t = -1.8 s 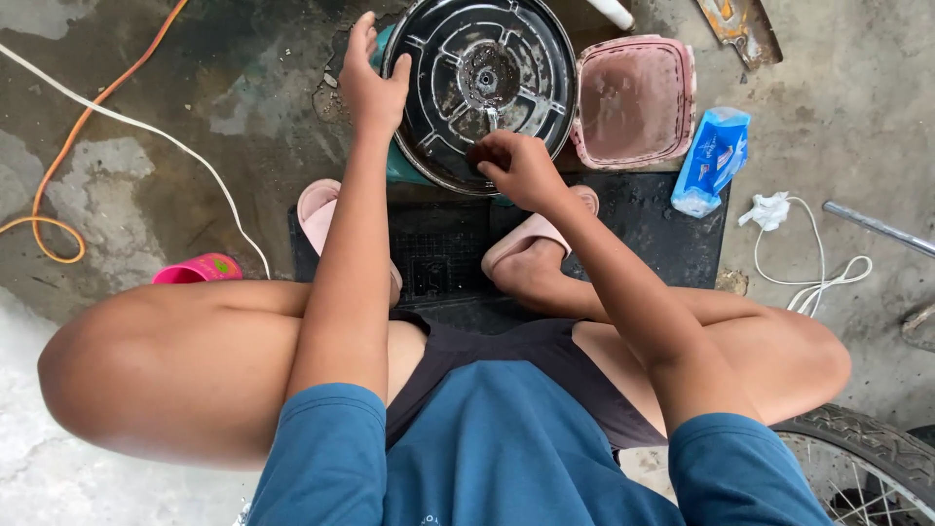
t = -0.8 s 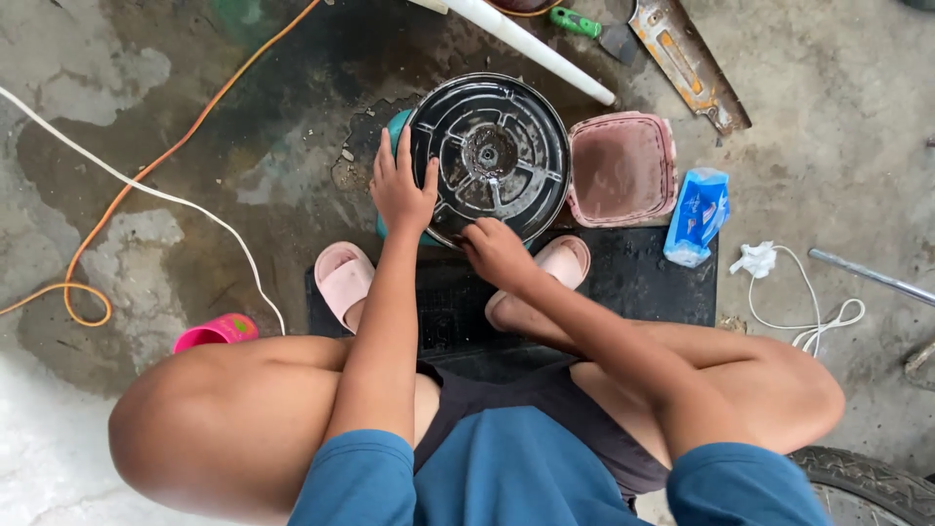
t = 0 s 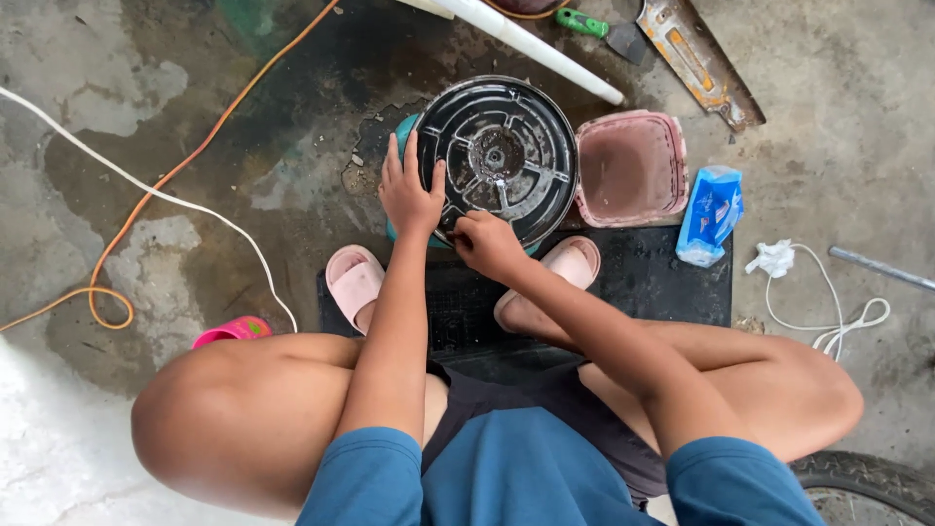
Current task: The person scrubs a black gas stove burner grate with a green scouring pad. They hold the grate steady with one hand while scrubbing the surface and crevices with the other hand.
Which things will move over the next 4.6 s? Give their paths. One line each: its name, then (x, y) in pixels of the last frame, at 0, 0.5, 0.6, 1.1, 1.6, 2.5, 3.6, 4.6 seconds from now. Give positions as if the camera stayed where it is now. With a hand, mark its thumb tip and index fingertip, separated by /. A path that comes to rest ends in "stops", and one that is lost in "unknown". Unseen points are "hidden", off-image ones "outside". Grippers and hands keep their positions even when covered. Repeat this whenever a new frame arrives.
small dark scouring pad: (457, 238) (452, 234) (481, 244) (502, 246) (504, 247) (476, 249) (494, 251) hidden
left hand: (441, 161)/(412, 131) (439, 161)/(410, 131) (438, 160)/(409, 130) (447, 161)/(419, 130) (447, 164)/(419, 133) (442, 164)/(413, 135) (440, 171)/(411, 141) (445, 178)/(419, 149)
right hand: (460, 243)/(462, 239) (460, 245)/(461, 240) (485, 248)/(488, 247) (507, 250)/(510, 247) (510, 250)/(513, 249) (485, 253)/(487, 249) (502, 258)/(497, 256) (499, 258)/(495, 256)

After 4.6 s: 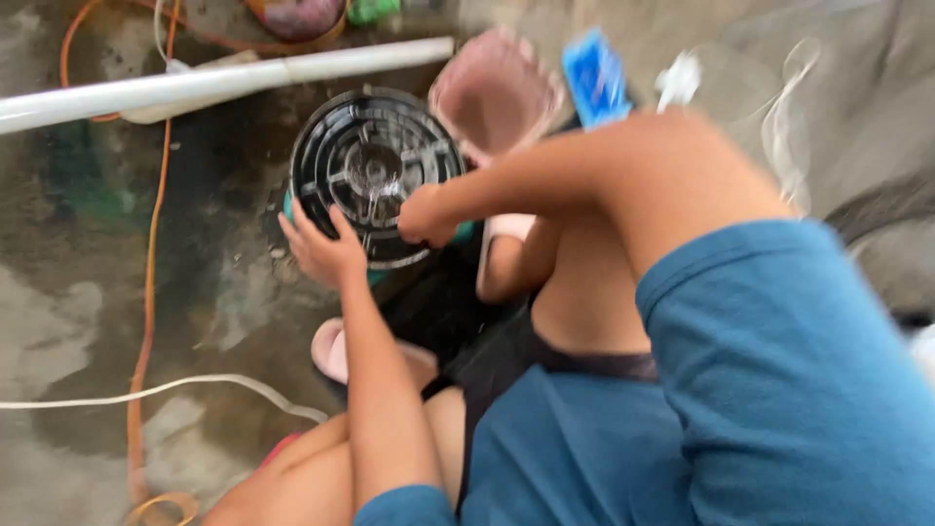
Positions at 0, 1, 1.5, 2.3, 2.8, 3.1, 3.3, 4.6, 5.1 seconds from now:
round black burner grate: (375, 177) (370, 157) (369, 162) (365, 162) (370, 164) (367, 165) (372, 169) (367, 170) (362, 162)
small dark scouring pad: hidden (447, 229) (399, 208) (413, 232) (424, 224) (385, 244) (420, 225) hidden hidden
left hand: (335, 208)/(293, 201) (329, 193)/(290, 187) (323, 192)/(284, 186) (317, 195)/(280, 188) (316, 196)/(285, 186) (311, 198)/(280, 189) (313, 198)/(281, 190) stops
right hand: (435, 240)/(430, 240) (469, 225)/(465, 221) (412, 213)/(410, 207) (424, 230)/(418, 227) (439, 218)/(428, 218) (403, 239)/(393, 241) (436, 218)/(423, 224) (418, 248)/(391, 244) (398, 255)/(377, 251)

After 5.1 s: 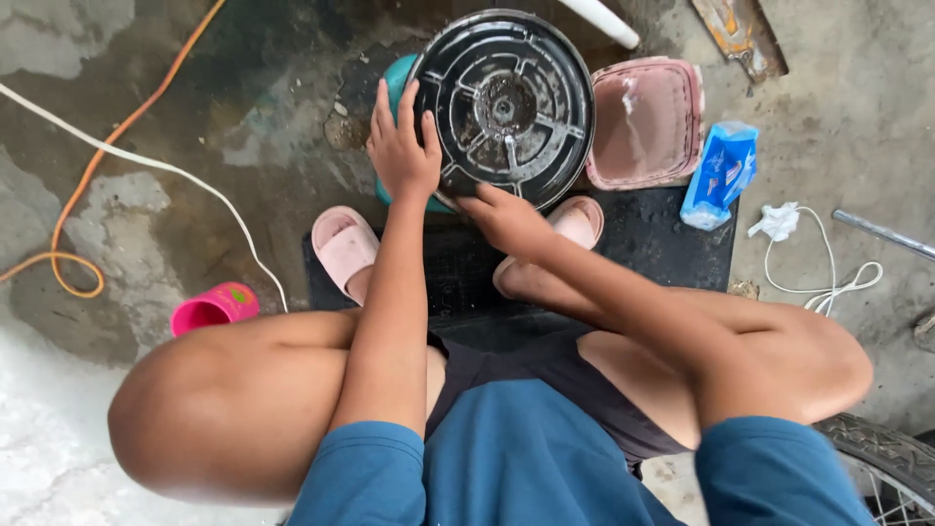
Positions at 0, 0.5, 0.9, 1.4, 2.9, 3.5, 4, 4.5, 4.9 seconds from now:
round black burner grate: (501, 111) (500, 118) (500, 119) (501, 116) (501, 118) (510, 118) (506, 126) stops
small dark scouring pad: hidden hidden (441, 193) (443, 193) (473, 209) (469, 202) (453, 199) (461, 201) (519, 209)
right hand: (474, 216)/(457, 200) (476, 212)/(469, 208) (450, 200)/(448, 204) (450, 201)/(448, 194) (477, 215)/(479, 213) (484, 212)/(472, 202) (470, 211)/(460, 202) (470, 209)/(460, 200) (530, 215)/(519, 207)

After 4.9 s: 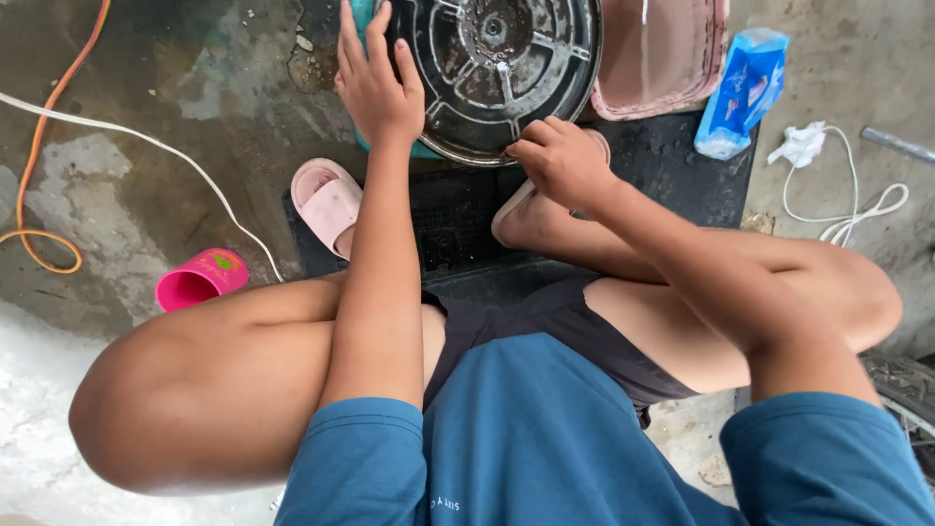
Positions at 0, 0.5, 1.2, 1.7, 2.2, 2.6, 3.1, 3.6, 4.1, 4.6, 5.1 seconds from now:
round black burner grate: (494, 61) (491, 57) (493, 54) (492, 54) (492, 51) (492, 49) (490, 50) (489, 49) (494, 48) (493, 47) (477, 10)
small dark scouring pad: (511, 152) (519, 130) (482, 155) (497, 153) (485, 142) (485, 161) (489, 150) (489, 149) (472, 152) (458, 145) hidden
left hand: (401, 43)/(388, 10) (400, 42)/(386, 7) (402, 44)/(386, 10) (403, 45)/(386, 12) (401, 43)/(387, 11) (401, 42)/(387, 9) (400, 42)/(386, 9) (399, 42)/(385, 9) (406, 42)/(392, 9) (400, 46)/(388, 13) (379, 29)/outside
right hand: (524, 158)/(512, 149) (523, 129)/(515, 126) (494, 163)/(483, 153) (498, 158)/(491, 147) (492, 149)/(484, 139) (494, 174)/(479, 157) (506, 155)/(485, 144) (492, 162)/(479, 153) (490, 163)/(471, 155) (470, 162)/(454, 152) (475, 155)/(457, 140)

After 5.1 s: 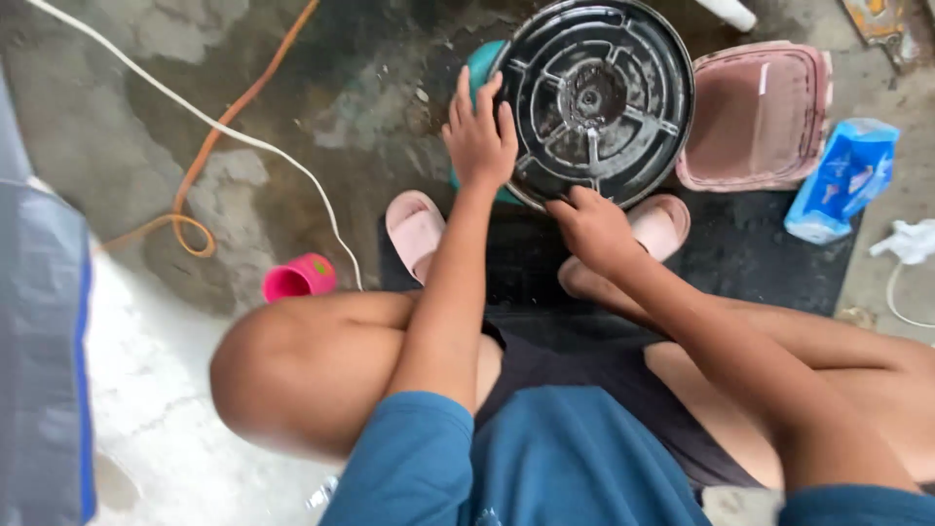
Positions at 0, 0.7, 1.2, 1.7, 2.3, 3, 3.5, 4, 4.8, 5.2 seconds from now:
round black burner grate: (590, 105) (594, 143) stops
small dark scouring pad: hidden hidden hidden (514, 200) (514, 200) (517, 204) (520, 207) (516, 199) (547, 221) (557, 229)
left hand: (505, 109)/(496, 78) (520, 123)/(519, 94) (516, 126)/(511, 89) (516, 127)/(511, 91) (510, 127)/(513, 92) (512, 124)/(518, 91) (508, 128)/(514, 97) stops
right hand: (564, 220)/(550, 205) (548, 235)/(550, 232) (528, 221)/(525, 215) (521, 214)/(516, 209) (522, 208)/(514, 208) (538, 227)/(547, 230) (524, 221)/(521, 217) (521, 211)/(517, 213) (545, 230)/(550, 233) (561, 248)/(554, 232)

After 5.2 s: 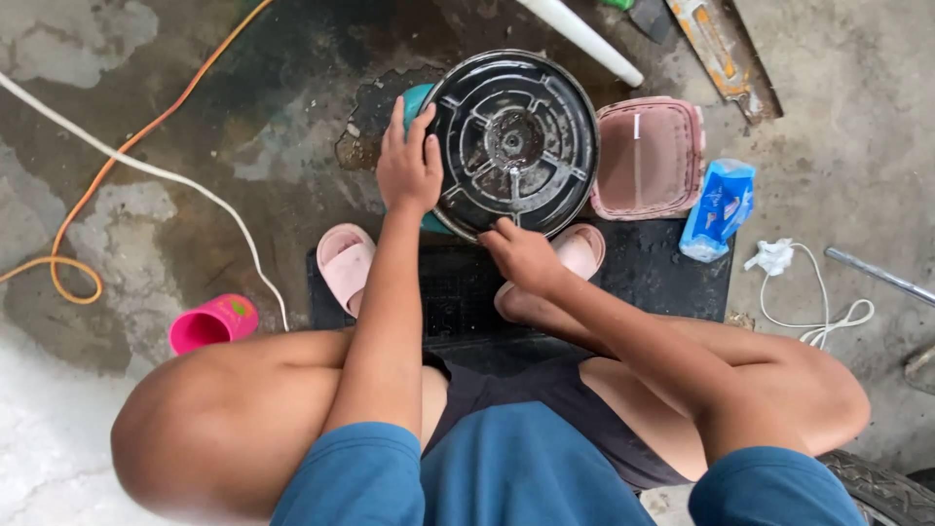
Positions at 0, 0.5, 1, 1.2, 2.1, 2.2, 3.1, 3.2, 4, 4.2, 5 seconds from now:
small dark scouring pad: (486, 232) (486, 227) (485, 225) (442, 200) (446, 212) (437, 203) (443, 209) (437, 203) (478, 227) (446, 206) (481, 224)
right hand: (493, 251)/(484, 236) (492, 247)/(484, 236) (492, 244)/(482, 233) (444, 214)/(442, 209) (455, 225)/(458, 227) (440, 215)/(442, 220) (446, 222)/(451, 226) (438, 214)/(439, 218) (473, 238)/(482, 243) (448, 217)/(448, 220) (480, 238)/(490, 241)

